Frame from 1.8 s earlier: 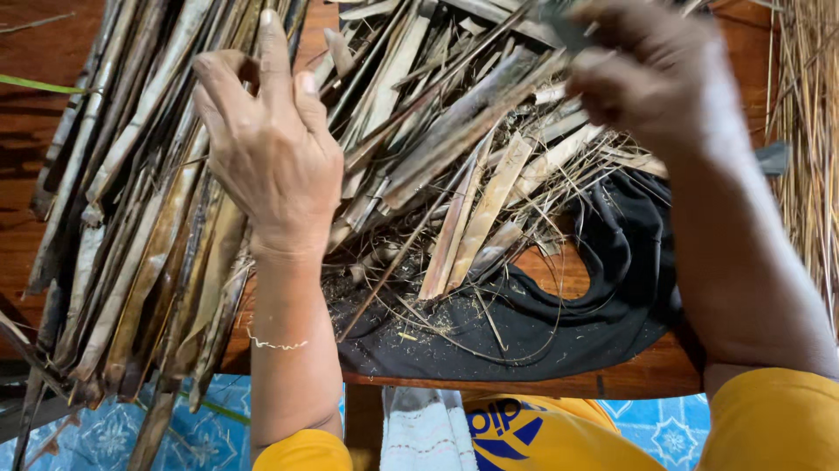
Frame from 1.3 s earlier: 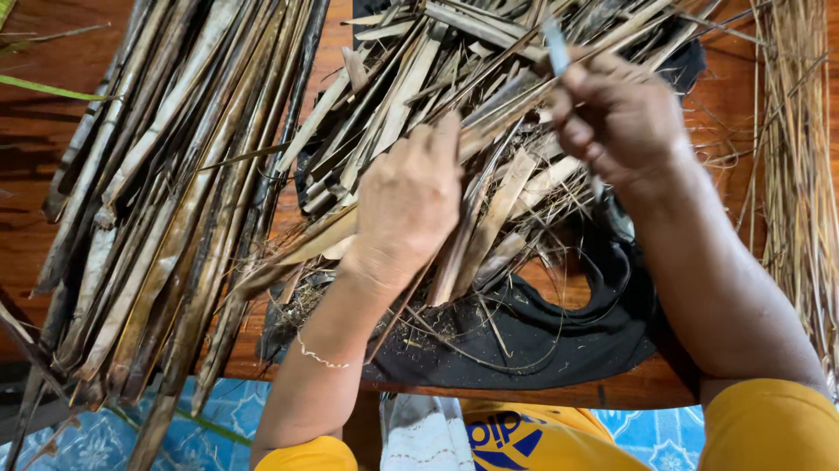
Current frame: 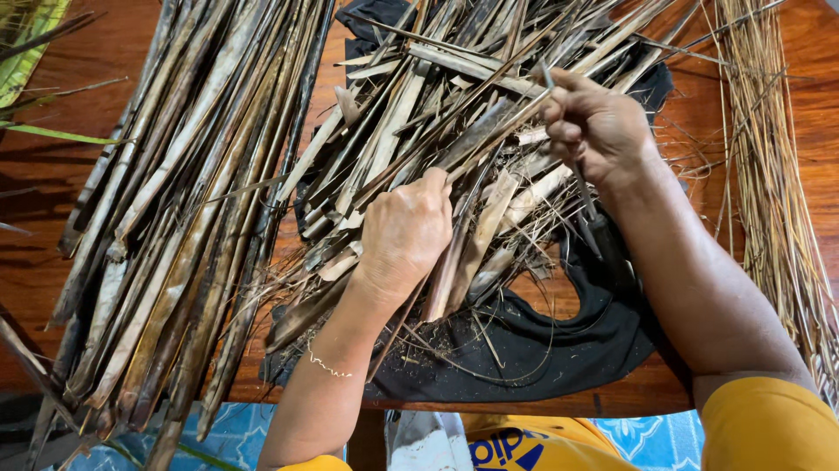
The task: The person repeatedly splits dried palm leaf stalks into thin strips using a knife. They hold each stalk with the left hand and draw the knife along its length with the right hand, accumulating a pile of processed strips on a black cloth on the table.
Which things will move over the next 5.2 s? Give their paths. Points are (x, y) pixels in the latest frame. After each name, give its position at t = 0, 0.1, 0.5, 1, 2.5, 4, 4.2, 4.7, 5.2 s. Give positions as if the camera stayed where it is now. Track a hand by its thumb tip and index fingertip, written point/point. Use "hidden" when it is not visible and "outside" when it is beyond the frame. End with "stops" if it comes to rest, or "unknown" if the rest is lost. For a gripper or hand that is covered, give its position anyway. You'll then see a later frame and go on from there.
black-handled knife: (581, 190) (569, 196) (553, 205) (575, 199) (520, 246) (554, 217) (576, 205) (590, 202) (576, 208)
dried palm leaf stalk: (461, 157) (459, 158) (456, 159) (453, 158) (439, 180) (441, 170) (446, 167) (446, 185) (441, 187)
left hand: (445, 192)/(440, 190) (441, 188)/(436, 186) (436, 184)/(438, 178) (430, 170)/(432, 165) (418, 177)/(425, 179) (428, 180)/(426, 182) (432, 175)/(429, 178) (433, 182)/(439, 186) (432, 173)/(427, 176)
right hand: (560, 99)/(539, 76) (547, 110)/(531, 83) (513, 153)/(488, 115) (538, 118)/(516, 92) (471, 180)/(451, 158) (491, 142)/(490, 111) (524, 120)/(508, 83) (554, 96)/(540, 76) (538, 109)/(518, 92)

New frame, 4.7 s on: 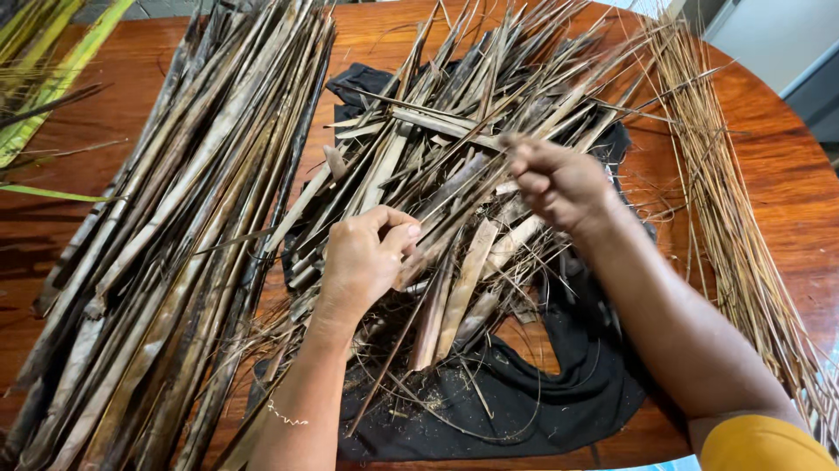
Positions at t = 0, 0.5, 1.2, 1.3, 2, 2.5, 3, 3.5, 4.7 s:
black-handled knife: (564, 249) (551, 254) (533, 267) (509, 298) (510, 304) (510, 291) (543, 251) (540, 259) (536, 257)
dried palm leaf stalk: (426, 235) (421, 238) (420, 237) (419, 237) (421, 240) (426, 240) (420, 241) (404, 246) (422, 242)
left hand: (414, 233)/(419, 237) (413, 224)/(407, 227) (411, 229)/(408, 237) (407, 224)/(406, 237) (401, 230)/(403, 247) (421, 238)/(417, 235) (408, 231)/(414, 237) (389, 224)/(393, 230) (410, 227)/(410, 236)
right hand: (522, 154)/(507, 137) (507, 166)/(489, 151) (486, 180)/(474, 159) (455, 224)/(438, 204) (442, 223)/(437, 223) (464, 205)/(457, 194) (502, 166)/(497, 159) (494, 185)/(479, 169) (499, 170)/(488, 163)

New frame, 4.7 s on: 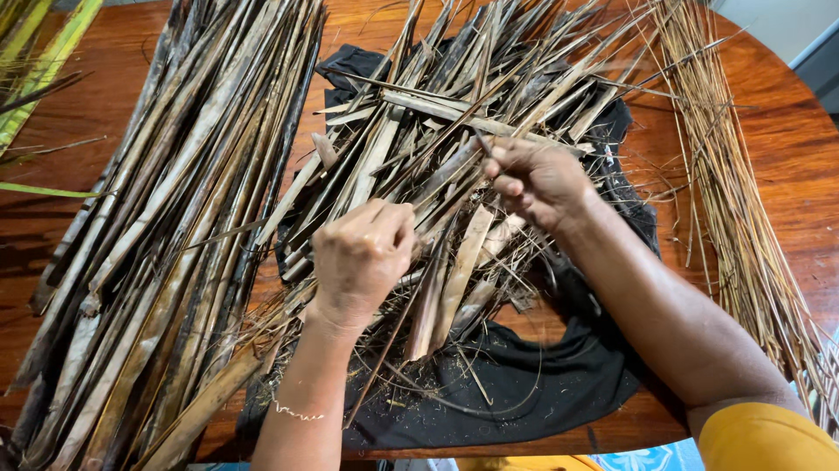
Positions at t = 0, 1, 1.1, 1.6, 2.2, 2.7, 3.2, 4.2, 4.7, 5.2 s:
black-handled knife: (537, 242) (601, 200) (590, 205) (517, 269) (548, 210) (535, 255) (618, 180) (576, 213) (566, 215) (567, 214)
dried palm leaf stalk: (419, 229) (357, 232) (352, 214) (429, 202) (392, 195) (422, 198) (349, 186) (277, 179) (299, 81) (351, 92)
left hand: (407, 214)/(407, 224) (326, 227)/(329, 248) (323, 210)/(332, 209) (411, 202)/(412, 197) (372, 185)/(373, 181) (405, 202)/(403, 199) (330, 172)/(329, 174) (259, 149)/(247, 163) (191, 29)/(211, 80) (191, 43)/outside
right hand: (498, 152)/(487, 145) (593, 109)/(589, 102) (568, 111)/(558, 110) (461, 186)/(444, 176) (530, 119)/(511, 100) (476, 168)/(458, 160) (633, 85)/(616, 68) (556, 101)/(556, 54) (533, 111)/(513, 102) (537, 114)/(516, 106)

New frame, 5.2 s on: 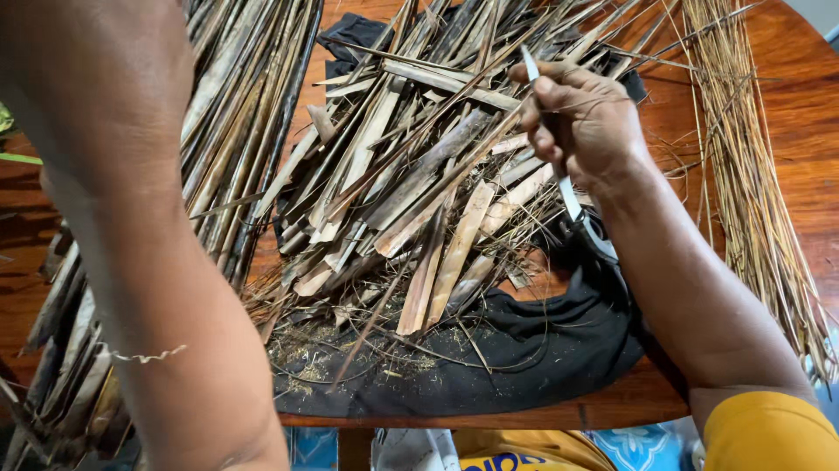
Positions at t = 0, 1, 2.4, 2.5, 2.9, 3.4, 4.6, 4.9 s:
black-handled knife: (568, 191) (550, 203) (565, 188) (571, 180) (531, 195) (539, 205) (555, 195) (574, 186)
dried palm leaf stalk: (341, 59) (420, 141) (407, 185) (390, 185) (412, 159) (398, 172) (374, 164) (337, 152)
brown palm leaf offcut: hidden hidden hidden hidden hidden hidden (581, 66) (600, 93)
left hand: (169, 3)/outside (401, 165)/(395, 166) (374, 216)/(379, 216) (349, 219)/(354, 224) (372, 178)/(387, 171) (368, 180)/(384, 178) (312, 194)/(330, 195) (274, 187)/(286, 176)
right hand: (539, 84)/(517, 76) (514, 111)/(500, 91) (547, 112)/(545, 104) (561, 108)/(559, 95) (515, 119)/(513, 93) (503, 121)/(497, 104) (525, 90)/(520, 69) (541, 106)/(537, 90)

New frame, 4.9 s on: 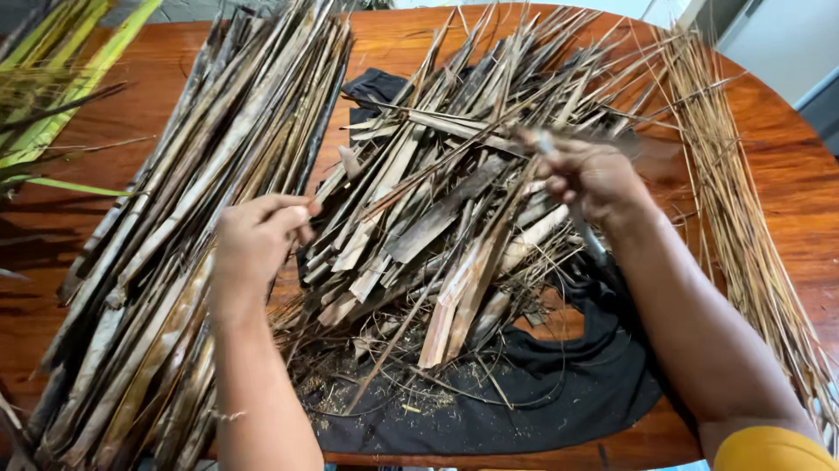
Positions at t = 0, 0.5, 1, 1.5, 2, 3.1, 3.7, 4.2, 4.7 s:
black-handled knife: (585, 229) (539, 271) (519, 287) (547, 266) (525, 287) (546, 267) (523, 281) (544, 284) (558, 268)
dried palm leaf stalk: (367, 190) (444, 212) (431, 212) (446, 216) (432, 223) (445, 224) stops
left hand: (311, 219)/(322, 209) (431, 230)/(441, 226) (424, 221)/(428, 220) (432, 235)/(434, 236) (420, 235)/(422, 229) (437, 236)/(438, 234) (432, 237)/(441, 238) (436, 236)/(443, 237) (437, 238)/(439, 244)
right hand: (553, 156)/(549, 141) (483, 194)/(470, 174) (454, 232)/(438, 208) (499, 181)/(480, 169) (470, 219)/(449, 202) (500, 184)/(482, 169) (469, 216)/(454, 212) (476, 209)/(464, 193) (509, 175)/(491, 168)

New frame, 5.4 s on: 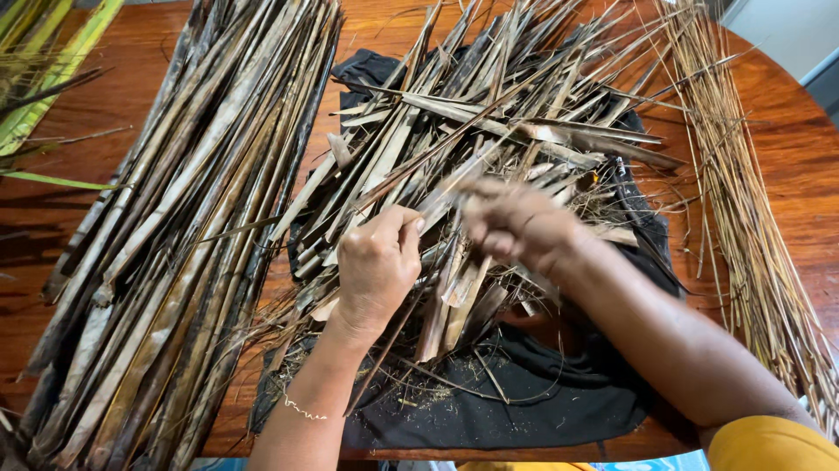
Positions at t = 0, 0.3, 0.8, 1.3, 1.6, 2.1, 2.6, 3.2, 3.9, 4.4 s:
black-handled knife: (531, 277) (567, 240) (537, 264) (548, 256) (517, 282) (573, 228) (515, 279) (548, 264) (557, 261) (572, 231)
dried palm leaf stalk: (430, 212) (436, 209) (434, 206) (416, 199) (430, 208) stops
left hand: (423, 226)/(423, 230) (419, 224)/(421, 230) (420, 224)/(423, 222) (402, 212)/(401, 212) (425, 220)/(426, 220) (423, 219)/(423, 220) (424, 221)/(426, 220) (417, 219)/(417, 224) stops
right hand: (475, 205)/(455, 185) (518, 150)/(512, 138) (486, 178)/(478, 162) (492, 179)/(481, 166) (454, 222)/(437, 207) (536, 132)/(530, 130) (455, 218)/(442, 204) (493, 180)/(475, 174) (490, 167)/(483, 175) (536, 137)/(533, 129)

